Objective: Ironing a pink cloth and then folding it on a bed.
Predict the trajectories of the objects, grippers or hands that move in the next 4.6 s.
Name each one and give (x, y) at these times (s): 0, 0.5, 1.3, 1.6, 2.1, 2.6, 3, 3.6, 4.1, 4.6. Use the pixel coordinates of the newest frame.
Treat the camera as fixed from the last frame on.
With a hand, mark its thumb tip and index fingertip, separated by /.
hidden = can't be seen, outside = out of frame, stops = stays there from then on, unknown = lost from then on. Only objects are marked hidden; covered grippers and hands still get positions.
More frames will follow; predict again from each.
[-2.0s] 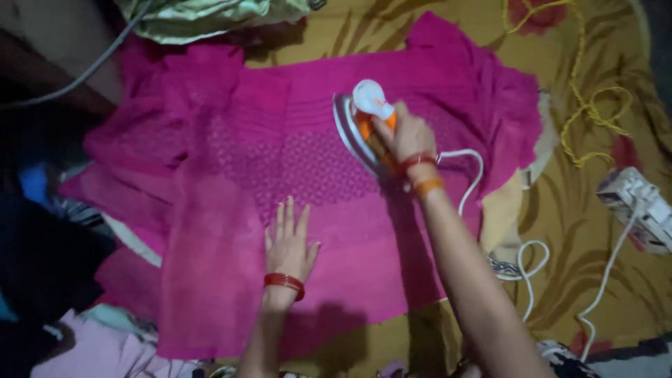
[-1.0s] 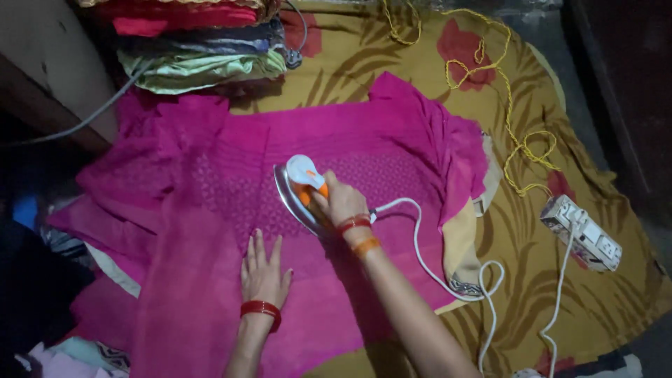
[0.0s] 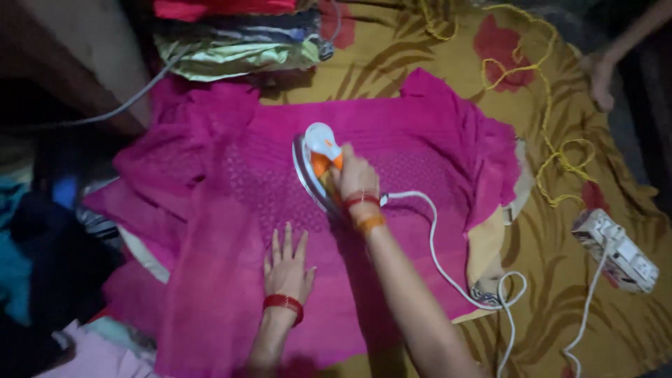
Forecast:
orange and white electric iron: (321, 170) (330, 241) (359, 197) (377, 228) (373, 131) (340, 181) (339, 118) (338, 188) (334, 125) (375, 197)
left hand: (314, 268)/(303, 230) (303, 269)/(287, 231) (311, 264)/(288, 222) (306, 261)/(286, 220) (318, 261)/(299, 218) (311, 260)/(294, 221) (314, 256)/(299, 218) (306, 259)/(295, 222) (312, 260)/(299, 218) (305, 262)/(288, 222)
right hand: (332, 168)/(345, 157) (344, 246)/(356, 231) (370, 199)/(383, 186) (388, 230)/(402, 220) (383, 122)/(393, 113) (355, 181)/(367, 171) (350, 111)/(361, 99) (354, 188)/(365, 174) (345, 116)/(355, 104) (389, 195)/(399, 183)

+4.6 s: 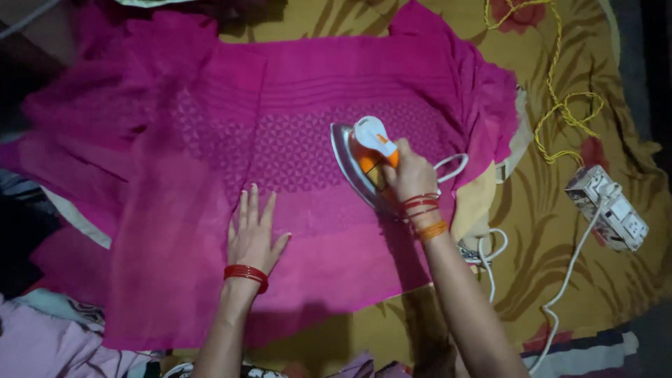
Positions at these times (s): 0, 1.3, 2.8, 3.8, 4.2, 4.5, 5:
orange and white electric iron: (368, 164) (419, 149) (289, 197) (273, 218) (266, 167) (289, 191) (366, 197)
left hand: (290, 236)/(270, 192) (298, 232)/(279, 190) (242, 206)/(224, 171) (224, 189)/(210, 167) (227, 183)/(220, 167) (256, 197)/(240, 174) (303, 233)/(287, 192)
right hand: (384, 162)/(396, 148) (432, 138)/(444, 129) (315, 199)/(319, 179) (294, 222)/(298, 204) (285, 166)/(290, 151) (315, 198)/(321, 179) (384, 202)/(395, 191)

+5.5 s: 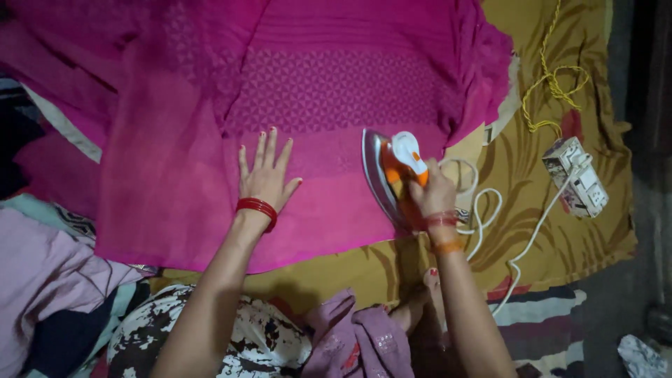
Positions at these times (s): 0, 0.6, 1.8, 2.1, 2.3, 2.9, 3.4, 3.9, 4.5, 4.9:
orange and white electric iron: (395, 176) (411, 161) (354, 233) (333, 194) (330, 204) (298, 188) (291, 218) (283, 203) (315, 169) (341, 210)
left hand: (301, 179)/(288, 138) (338, 235)/(343, 204) (275, 215)/(259, 182) (271, 207)/(255, 175) (250, 197)/(234, 167) (241, 185)/(218, 157) (240, 189)/(216, 159) (241, 189)/(216, 160) (265, 195)/(250, 162) (291, 208)/(281, 173)
right hand: (412, 178)/(423, 166) (423, 155)/(437, 148) (373, 237)/(374, 222) (348, 196)/(357, 177) (335, 214)/(341, 185) (301, 183)/(313, 170) (293, 209)/(291, 205) (285, 190)/(293, 180) (321, 151)/(328, 150) (350, 198)/(357, 193)

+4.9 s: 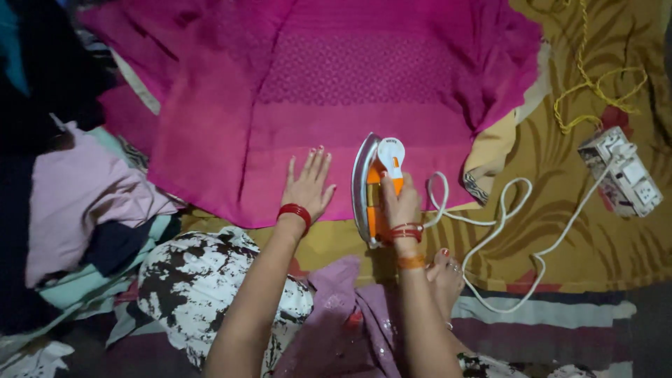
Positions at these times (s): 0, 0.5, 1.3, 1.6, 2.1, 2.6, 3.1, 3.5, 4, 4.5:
orange and white electric iron: (377, 186) (424, 160) (459, 159) (441, 189) (444, 152) (407, 164) (391, 173) (402, 187) (457, 187) (522, 224)
left hand: (332, 182)/(326, 150) (335, 183)/(331, 152) (334, 175)/(329, 145) (337, 169)/(329, 138) (335, 171)/(329, 140) (332, 171)/(325, 141) (330, 172)/(324, 142) (329, 171)/(323, 142) (333, 166)/(327, 137) (422, 185)/(422, 158)
right hand: (385, 173)/(393, 172) (435, 142)/(442, 148) (470, 143)/(477, 148) (445, 176)/(457, 182) (447, 139)/(466, 141) (404, 163)/(425, 164) (397, 180)/(403, 159) (409, 194)/(417, 180) (463, 191)/(477, 184) (526, 223)/(535, 215)

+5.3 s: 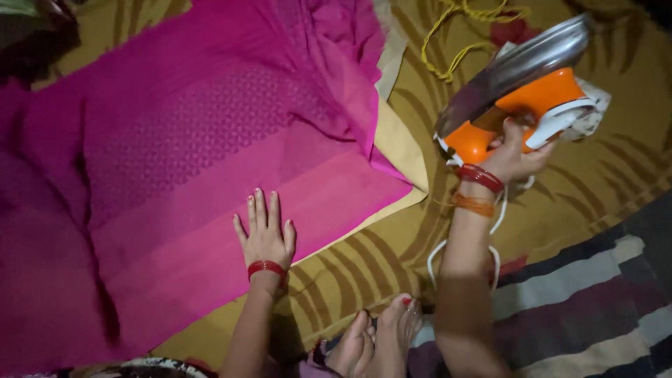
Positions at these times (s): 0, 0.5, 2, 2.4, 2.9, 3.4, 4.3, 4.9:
orange and white electric iron: (520, 100) (492, 162) (472, 188) stops
pink patterned cloth: (189, 173) (189, 173) (178, 164) (176, 154) (180, 155) (174, 156) (179, 159) (195, 136)
left hand: (288, 222)/(271, 193) (280, 218)/(260, 190) (313, 249)/(301, 222) (307, 248)/(308, 225) (313, 242)/(306, 224) (330, 242)/(310, 210) (50, 366)/(42, 341) outside
right hand: (509, 122)/(546, 114) (477, 167)/(481, 164) (381, 196)/(378, 185) (362, 211)/(360, 204) (365, 218)/(364, 212) (341, 229)/(339, 219) (280, 246)/(260, 240) (294, 254)/(276, 237)

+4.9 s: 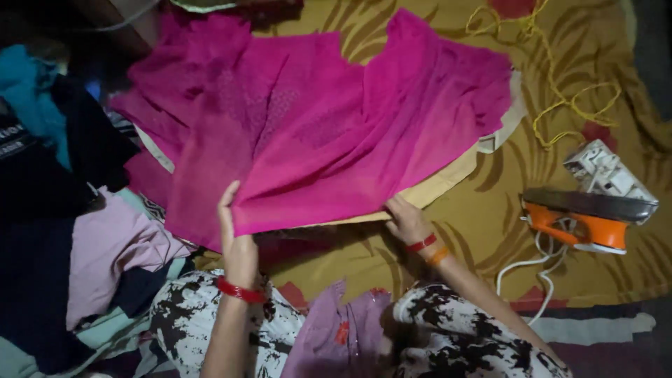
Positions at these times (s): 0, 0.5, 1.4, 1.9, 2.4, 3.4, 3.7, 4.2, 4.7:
pink patterned cloth: (310, 131) (289, 137) (279, 140) (282, 95) (286, 35) (299, 130) (304, 134) stops
left hand: (240, 203)/(238, 182) (160, 190)/(154, 172) (127, 193)/(129, 177) unknown
right hand: (388, 222)/(384, 203) (403, 203)/(405, 193) (392, 204)/(398, 189) unknown

